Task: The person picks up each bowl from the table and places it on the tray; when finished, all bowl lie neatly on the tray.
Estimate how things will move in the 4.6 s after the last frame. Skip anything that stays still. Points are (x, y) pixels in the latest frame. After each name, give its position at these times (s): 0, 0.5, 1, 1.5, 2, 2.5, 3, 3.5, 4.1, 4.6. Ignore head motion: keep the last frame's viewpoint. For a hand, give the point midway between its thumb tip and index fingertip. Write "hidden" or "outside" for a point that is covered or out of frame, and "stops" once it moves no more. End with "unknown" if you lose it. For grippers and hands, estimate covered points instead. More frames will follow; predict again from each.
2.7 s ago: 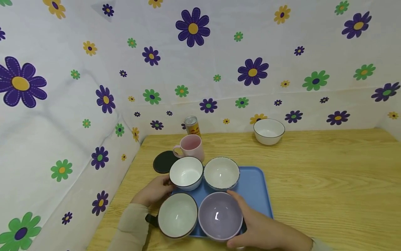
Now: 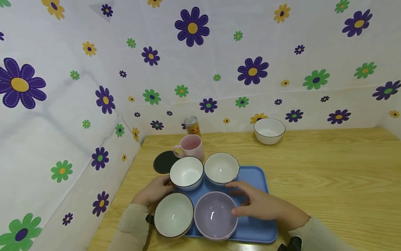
wide white bowl with dark rim: (269, 130) (269, 130) (269, 130) (269, 130) (269, 129) (269, 129) (267, 130) (271, 132) (270, 140) (269, 151)
right hand: (229, 195) (229, 190) (249, 162) (285, 134) (275, 131) (273, 129) (269, 128) (272, 131) (272, 139) (272, 149)

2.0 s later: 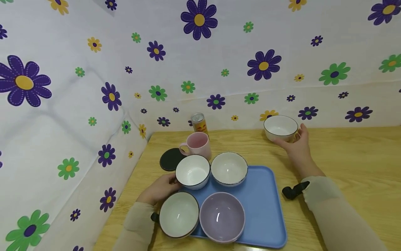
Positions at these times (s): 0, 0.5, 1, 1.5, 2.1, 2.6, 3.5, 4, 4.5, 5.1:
wide white bowl with dark rim: (281, 128) (281, 128) (279, 129) (283, 131) (281, 140) (281, 152) (278, 180) (270, 192) (267, 196) (264, 198)
right hand: (287, 129) (284, 127) (280, 127) (284, 129) (283, 138) (283, 149) (283, 177) (277, 188) (272, 192) (270, 194)

